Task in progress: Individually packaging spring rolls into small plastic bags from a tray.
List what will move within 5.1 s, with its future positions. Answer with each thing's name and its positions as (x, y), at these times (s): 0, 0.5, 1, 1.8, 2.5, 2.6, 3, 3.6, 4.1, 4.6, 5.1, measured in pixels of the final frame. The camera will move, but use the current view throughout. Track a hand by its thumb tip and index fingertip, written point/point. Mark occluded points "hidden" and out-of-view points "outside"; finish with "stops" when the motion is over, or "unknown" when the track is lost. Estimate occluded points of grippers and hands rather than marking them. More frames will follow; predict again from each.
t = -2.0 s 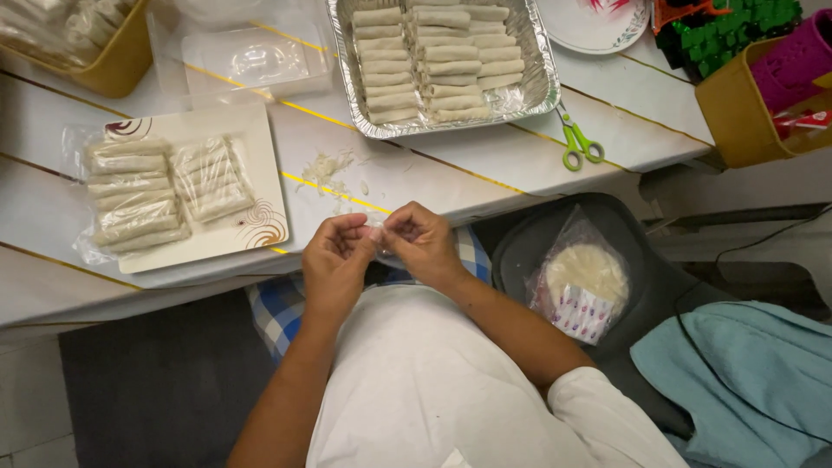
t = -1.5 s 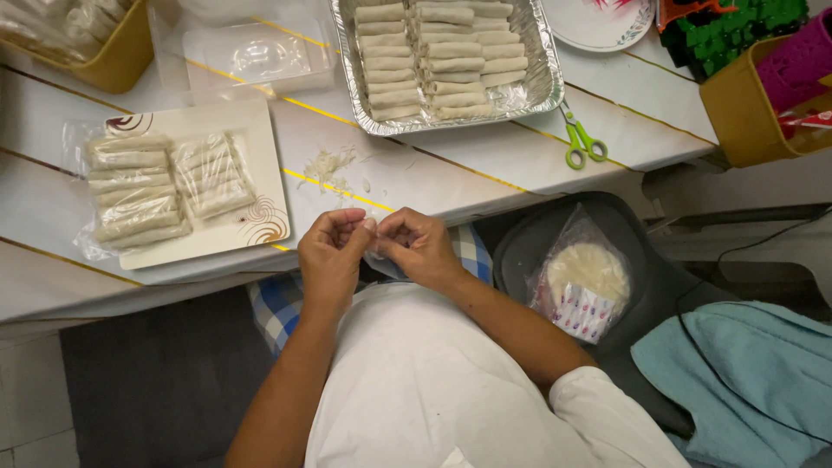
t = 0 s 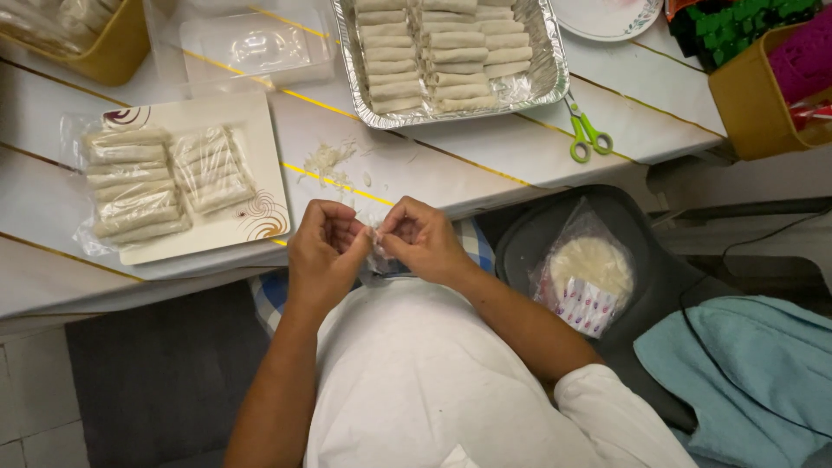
small clear plastic bag: (374, 251) (373, 251) (374, 255) (381, 249) (395, 241) (406, 240) (412, 245) (403, 238) (410, 240) (396, 236) (394, 245)
left hand: (367, 232)/(351, 216) (364, 243)/(356, 238) (349, 235)/(346, 229) (379, 250)/(367, 251) (379, 245)/(381, 245) (390, 247)/(395, 251) (423, 289)/(409, 277) (393, 235)/(395, 229) (421, 274)/(410, 264) (372, 236)/(370, 231) (378, 239)/(374, 244)
right hand: (375, 240)/(384, 232) (376, 245)/(384, 239) (391, 236)/(383, 239) (385, 252)/(384, 240) (396, 242)/(402, 231) (397, 229)/(407, 223) (396, 229)/(419, 195) (398, 228)/(404, 198) (405, 213)/(420, 185) (396, 234)/(402, 221) (401, 237)/(404, 230)

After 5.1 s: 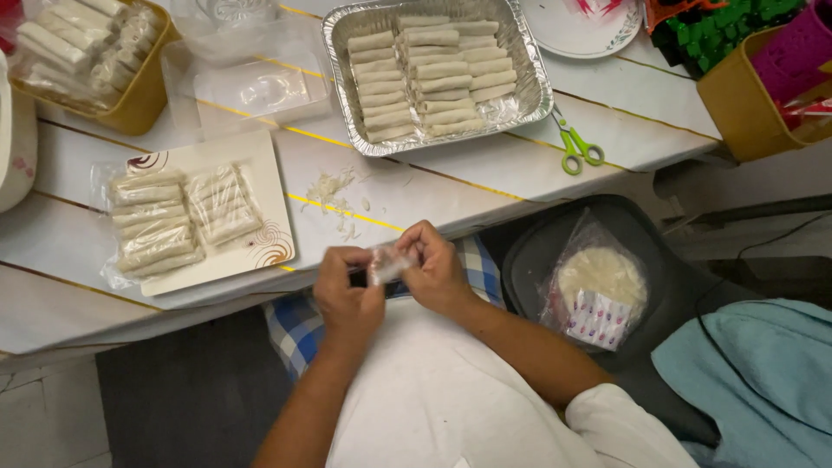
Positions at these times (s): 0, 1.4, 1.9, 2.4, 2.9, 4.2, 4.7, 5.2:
small clear plastic bag: (389, 263) (390, 254) (396, 250) (365, 231) (327, 211) (309, 189) (329, 186) (350, 203)
spring roll: hidden hidden hidden hidden hidden (342, 15) (357, 206) (367, 224)
left hand: (372, 257)/(367, 262) (357, 258)/(359, 244) (383, 260)/(379, 267) (351, 243)/(348, 243) (310, 219)/(301, 217) (292, 193)/(287, 194) (309, 196)/(303, 192) (339, 219)/(334, 217)
right hand: (397, 254)/(399, 247) (404, 225)/(401, 235) (399, 223)/(401, 224) (367, 246)/(377, 216) (382, 64)/(375, 42) (348, 29)/(354, 29) (362, 219)/(355, 169) (367, 227)/(364, 197)

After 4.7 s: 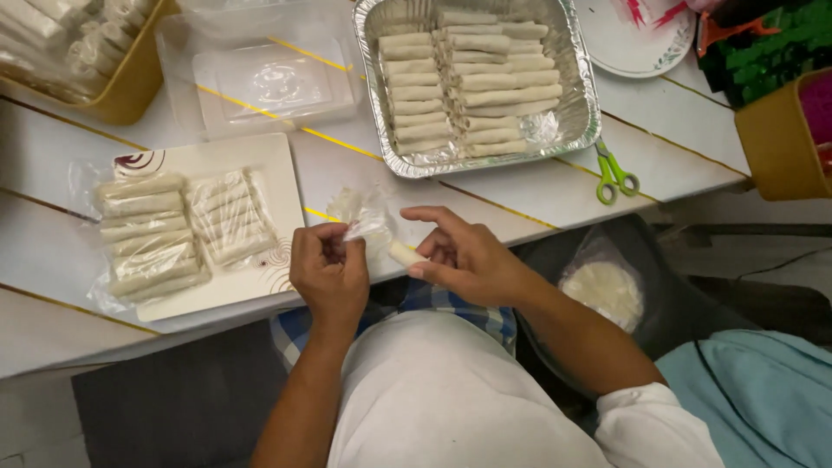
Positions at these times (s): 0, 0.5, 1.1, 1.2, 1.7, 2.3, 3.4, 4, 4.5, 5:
small clear plastic bag: (372, 226) (396, 249) (401, 257) (400, 255) (421, 262) (445, 253) (429, 266) (428, 260) stops
spring roll: (407, 256) (410, 268) (412, 272) (410, 266) (428, 262) (454, 256) (421, 258) (426, 256) (418, 258) (418, 258)
left hand: (348, 235)/(344, 232) (384, 268)/(382, 269) (391, 289)/(393, 282) (395, 289)/(397, 281) (407, 291)/(414, 280) (446, 285)/(449, 275) (437, 309)/(407, 280) (409, 267)/(393, 245) (390, 278)/(376, 261) (393, 279)/(379, 266)
right hand: (413, 272)/(406, 212) (411, 273)/(407, 236) (412, 259)/(416, 245) (410, 264)/(414, 244) (428, 275)/(436, 250) (449, 280)/(462, 240) (437, 273)/(451, 261) (462, 248)/(463, 245) (471, 237)/(482, 234) (440, 279)/(446, 264)

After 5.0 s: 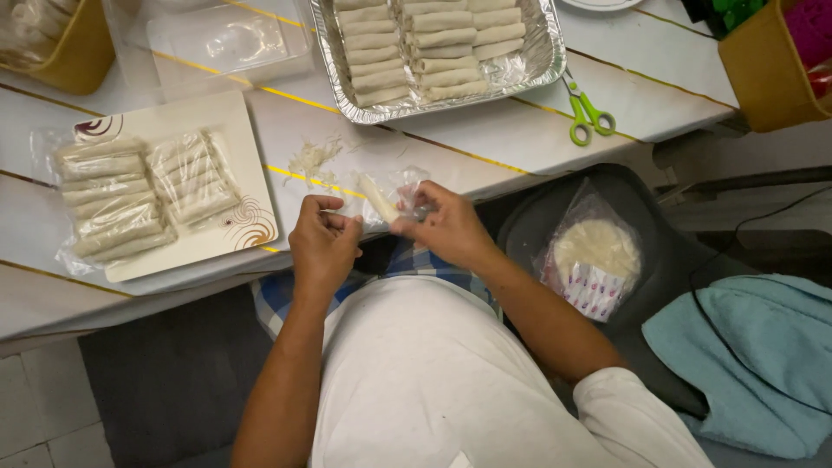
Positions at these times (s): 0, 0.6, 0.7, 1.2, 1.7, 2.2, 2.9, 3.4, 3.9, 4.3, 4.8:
small clear plastic bag: (386, 199) (371, 199) (367, 200) (362, 205) (357, 208) (357, 208) (359, 220) (361, 233) (368, 241) (363, 228) (364, 201)
spring roll: (378, 199) (360, 203) (356, 204) (355, 208) (348, 211) (347, 210) (347, 225) (344, 238) (362, 243) (355, 231) (356, 196)
left hand: (353, 220)/(338, 208) (342, 224)/(327, 210) (339, 227)/(323, 213) (342, 232)/(323, 212) (330, 231)/(316, 216) (324, 234)/(306, 218) (337, 236)/(330, 229) (330, 241)/(330, 249) (339, 243)/(339, 244) (327, 235)/(323, 242) (351, 232)/(295, 199)
right hand: (402, 220)/(409, 205) (383, 215)/(387, 212) (382, 214)/(380, 209) (370, 232)/(381, 219) (369, 227)/(373, 223) (380, 212)/(381, 214) (367, 227)/(365, 230) (374, 226)/(355, 225) (361, 246)/(364, 251) (373, 235)/(366, 235) (377, 230)/(356, 216)

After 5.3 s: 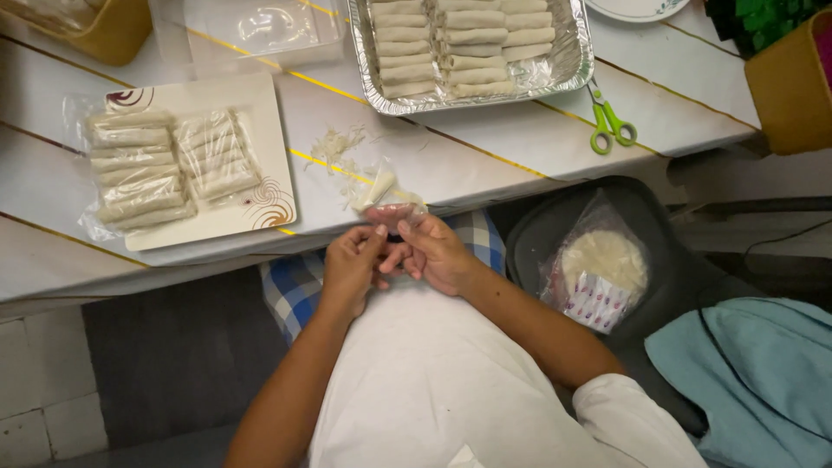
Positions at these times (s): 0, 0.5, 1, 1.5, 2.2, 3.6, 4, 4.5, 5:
small clear plastic bag: (386, 199) (386, 200) (393, 203) (397, 202) (418, 209) (388, 199) (387, 205) stops
spring roll: (377, 191) (368, 189) (372, 198) (380, 195) (405, 213) (379, 212) stops
left hand: (381, 228)/(385, 234) (385, 232)/(388, 233) (384, 236)/(388, 240) (380, 233)/(386, 236) (380, 232)/(375, 236) (365, 225)/(371, 228) (358, 226)/(365, 233) (351, 227)/(358, 232) (362, 226)/(363, 230)
right hand: (400, 223)/(381, 213) (400, 224)/(380, 209) (400, 227)/(399, 182) (396, 234)/(388, 204) (416, 210)/(414, 208) (395, 209)/(393, 175) (396, 224)/(402, 219) (393, 241)/(399, 235) (386, 238)/(392, 234)

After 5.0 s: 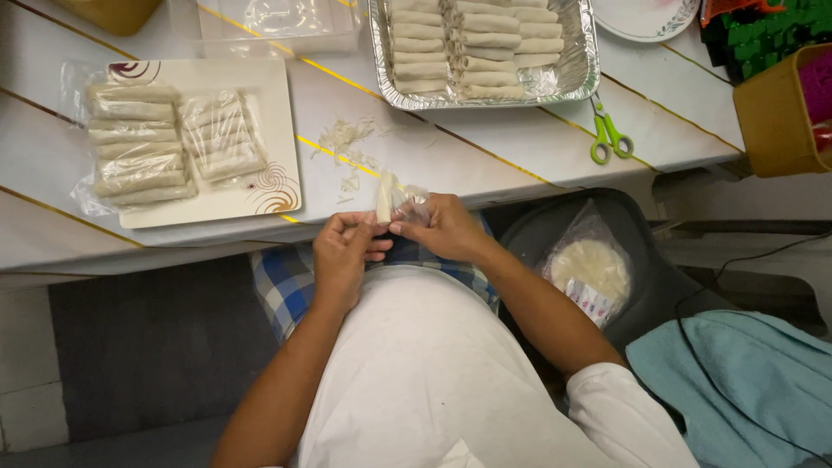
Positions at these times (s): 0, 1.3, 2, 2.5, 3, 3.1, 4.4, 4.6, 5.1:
small clear plastic bag: (397, 202) (385, 200) (380, 185) (387, 182) stops
spring roll: (385, 198) (366, 197) (362, 183) stops
spring roll: hidden hidden hidden hidden hidden hidden (478, 173) (471, 173) (456, 176)
left hand: (369, 216)/(369, 221) (347, 219)/(355, 223) (362, 208)/(355, 219) (371, 214)/(364, 227) (379, 221)/(371, 236) (378, 222)/(370, 237) (406, 221)/(392, 225) (416, 215)/(403, 218) (425, 220)/(413, 215)
right hand: (394, 230)/(399, 226) (392, 218)/(374, 193) (400, 206)/(409, 203) (445, 174)/(431, 168) (457, 87)/(453, 75) (449, 76)/(443, 71) (480, 186)/(481, 169) (476, 185)/(475, 171) (449, 185)/(448, 170)

